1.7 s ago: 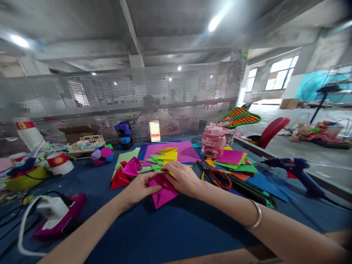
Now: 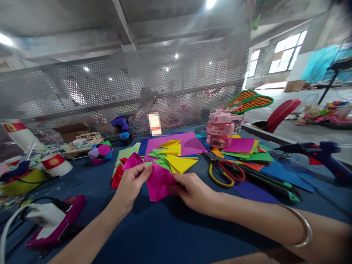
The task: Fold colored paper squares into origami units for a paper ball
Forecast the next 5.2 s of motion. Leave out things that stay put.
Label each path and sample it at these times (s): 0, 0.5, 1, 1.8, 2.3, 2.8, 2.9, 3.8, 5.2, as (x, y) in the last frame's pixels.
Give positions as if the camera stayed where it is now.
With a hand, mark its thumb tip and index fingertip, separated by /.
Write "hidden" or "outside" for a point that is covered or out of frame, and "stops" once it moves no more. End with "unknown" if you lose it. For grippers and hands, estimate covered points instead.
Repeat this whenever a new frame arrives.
magenta folded origami paper: (159, 181) (164, 176) (164, 177) (169, 170) (171, 171) (169, 173) (170, 173) (173, 178) (165, 174)
left hand: (155, 167)/(153, 177) (162, 172)/(160, 172) (160, 173)/(160, 171) (161, 175)/(160, 173) (160, 179)/(166, 173) (160, 180)/(163, 169) (160, 180)/(164, 172) (162, 183)/(169, 170) (156, 174)/(149, 165)
right hand: (173, 188)/(173, 194) (174, 180)/(174, 187) (167, 182)/(168, 185) (170, 174)/(172, 175) (172, 176)/(175, 177) (168, 180)/(173, 181) (168, 181)/(173, 181) (170, 174)/(172, 182) (167, 178)/(171, 170)

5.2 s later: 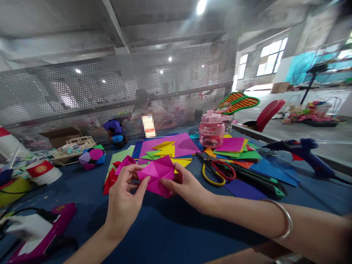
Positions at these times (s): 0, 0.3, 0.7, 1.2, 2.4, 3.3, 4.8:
magenta folded origami paper: (158, 176) (163, 178) (163, 185) (158, 197) (159, 188) (157, 192) (156, 192)
left hand: (148, 176)/(142, 168) (153, 182)/(149, 174) (155, 186)/(159, 175) (156, 183)/(155, 166) (154, 186)/(156, 182) (155, 188)/(159, 182) (158, 188)/(158, 189)
right hand: (159, 180)/(164, 172) (161, 180)/(166, 172) (167, 189)/(160, 182) (170, 195)/(162, 196) (161, 194)/(161, 181) (167, 188)/(165, 189) (160, 201)/(165, 204)

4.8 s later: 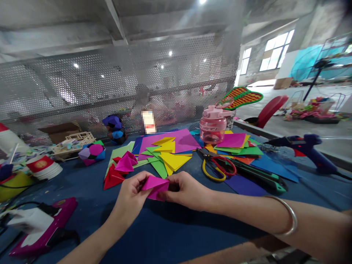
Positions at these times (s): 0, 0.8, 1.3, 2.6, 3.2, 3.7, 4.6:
magenta folded origami paper: (156, 187) (149, 182) (154, 188) (156, 186) (158, 186) (159, 186) (161, 176)
left hand: (158, 183)/(159, 184) (152, 173)/(153, 175) (159, 184)/(161, 185) (156, 187)/(160, 192) (155, 188)/(160, 192) (154, 189)/(159, 192) (153, 180)/(154, 187)
right hand: (160, 196)/(165, 199) (167, 186)/(156, 178) (162, 189)/(159, 191) (165, 192)/(158, 180) (167, 186)/(158, 184) (167, 189)/(165, 188) (167, 183)/(166, 186)

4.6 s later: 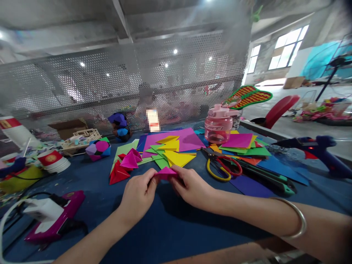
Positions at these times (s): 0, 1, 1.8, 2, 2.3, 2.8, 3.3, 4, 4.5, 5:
magenta folded origami paper: (166, 174) (161, 181) (162, 183) (162, 183) (163, 176) (162, 172) (157, 162) (131, 158) stops
left hand: (158, 176)/(159, 184) (162, 183)/(164, 187) (161, 183)/(163, 190) (162, 181)/(164, 189) (158, 177)/(159, 183) (156, 173)/(154, 184) (147, 167)/(146, 176) (123, 170)/(119, 165) (134, 158)/(126, 174) (152, 170)/(147, 183)
right hand: (171, 180)/(170, 183) (169, 186)/(172, 195) (169, 191)/(175, 200) (167, 191)/(176, 204) (170, 184)/(177, 195) (171, 178)/(178, 189) (172, 172)/(176, 185) (177, 164)/(177, 171) (176, 169)/(177, 158) (176, 170)/(177, 154)

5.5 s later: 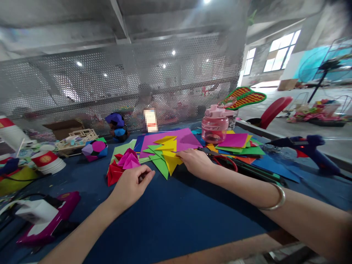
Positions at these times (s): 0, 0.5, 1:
yellow creased paper square: (172, 161) (158, 174) (158, 176)
left hand: (156, 172)/(154, 180) (159, 172)/(160, 165) (159, 175)/(160, 167)
right hand: (182, 158)/(176, 157) (170, 177)/(159, 172) (172, 164)/(167, 151)

